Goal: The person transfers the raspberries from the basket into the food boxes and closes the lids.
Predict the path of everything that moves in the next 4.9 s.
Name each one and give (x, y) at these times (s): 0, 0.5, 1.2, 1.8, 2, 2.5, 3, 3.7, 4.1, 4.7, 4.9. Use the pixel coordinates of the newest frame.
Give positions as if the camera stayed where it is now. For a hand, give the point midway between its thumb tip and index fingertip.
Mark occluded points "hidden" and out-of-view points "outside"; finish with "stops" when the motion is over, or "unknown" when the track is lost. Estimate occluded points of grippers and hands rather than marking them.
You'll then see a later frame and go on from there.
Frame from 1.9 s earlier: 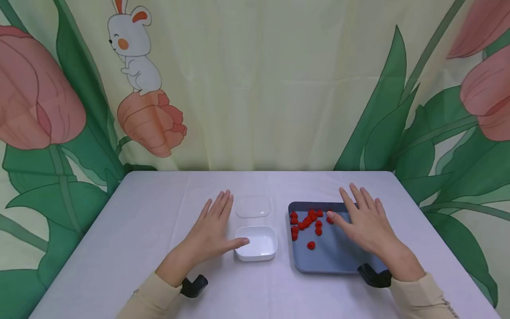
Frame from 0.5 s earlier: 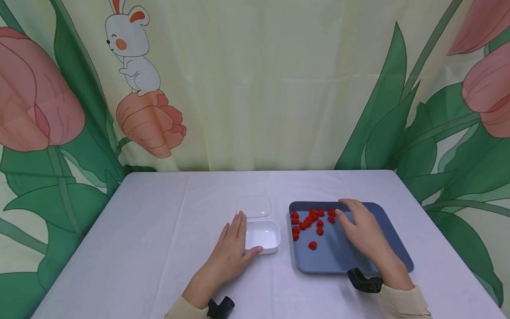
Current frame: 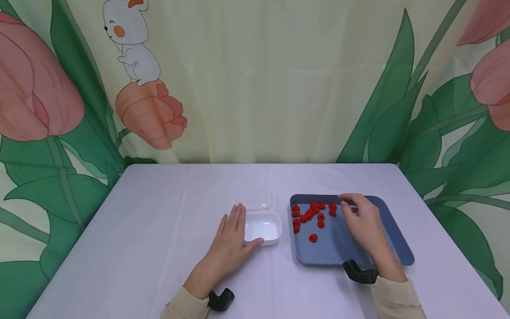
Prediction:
red raspberry: (332, 213) (332, 213) (332, 213) (331, 213) (330, 213) (327, 216) (329, 214) (316, 202) (307, 200) (290, 208) (285, 211)
right hand: (345, 201) (342, 206) (336, 207) (334, 212) (333, 214) (330, 214) (333, 211) (320, 199) (312, 198) (296, 205) (289, 209)

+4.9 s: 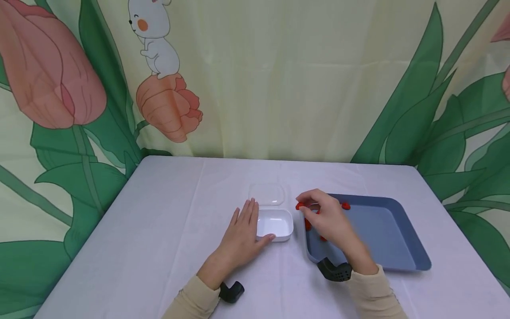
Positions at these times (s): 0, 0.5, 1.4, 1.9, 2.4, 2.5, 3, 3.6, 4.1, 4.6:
red raspberry: (300, 206) (281, 215) (270, 228) stops
right hand: (302, 206) (282, 215) (279, 220) (283, 216) (304, 204) (308, 203) (326, 199) (333, 204) (337, 209) (337, 214)

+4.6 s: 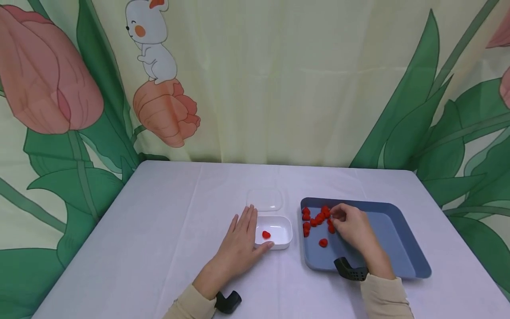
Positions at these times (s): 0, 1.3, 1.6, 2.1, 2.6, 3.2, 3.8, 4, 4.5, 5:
red raspberry: (331, 222) (331, 221) (330, 220) (332, 218) (333, 215) (331, 211) (316, 207) (311, 209) (291, 216) (278, 225)
right hand: (336, 219) (334, 220) (335, 218) (335, 216) (336, 213) (334, 210) (320, 207) (315, 208) (294, 216) (279, 225)

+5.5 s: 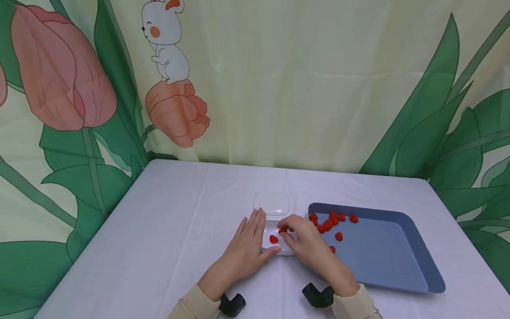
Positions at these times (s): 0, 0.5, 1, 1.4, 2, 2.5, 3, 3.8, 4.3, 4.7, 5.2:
red raspberry: (282, 231) (294, 245) stops
red raspberry: (339, 236) (339, 236) (339, 236) (339, 236) (339, 236) (339, 236) (339, 236) (339, 235) (339, 233) (340, 228) (338, 221)
right hand: (282, 233) (287, 229) (307, 216) (322, 213) (337, 213) (340, 220) (340, 228) (339, 233) (339, 233) (340, 229) (336, 223)

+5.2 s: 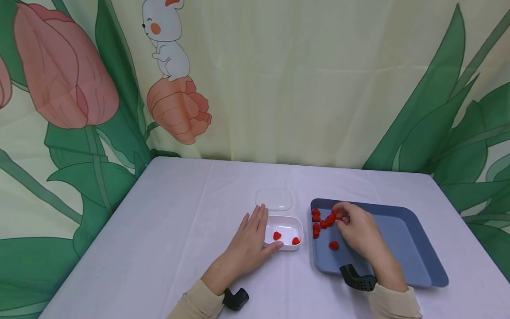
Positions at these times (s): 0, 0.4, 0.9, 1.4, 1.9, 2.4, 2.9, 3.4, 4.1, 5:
red raspberry: (340, 217) (335, 213) (328, 209) (315, 212) (302, 219) (290, 225) (287, 231) (289, 233) stops
right hand: (338, 219) (334, 209) (328, 207) (315, 212) (300, 219) (288, 227) (283, 231) (285, 229) (295, 222) (324, 221)

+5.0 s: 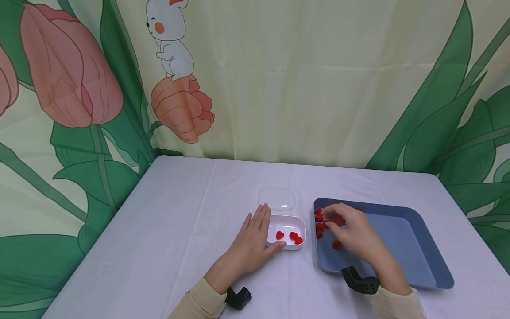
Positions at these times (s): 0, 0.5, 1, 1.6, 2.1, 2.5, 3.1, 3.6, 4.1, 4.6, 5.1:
red raspberry: (337, 245) (337, 245) (337, 245) (336, 243) (334, 236) (329, 227) (323, 215) (318, 213) (305, 218) (294, 220) (288, 225)
right hand: (327, 221) (331, 233) (334, 244) (335, 246) (332, 240) (327, 230) (325, 217) (318, 214) (306, 216) (294, 220) (287, 225)

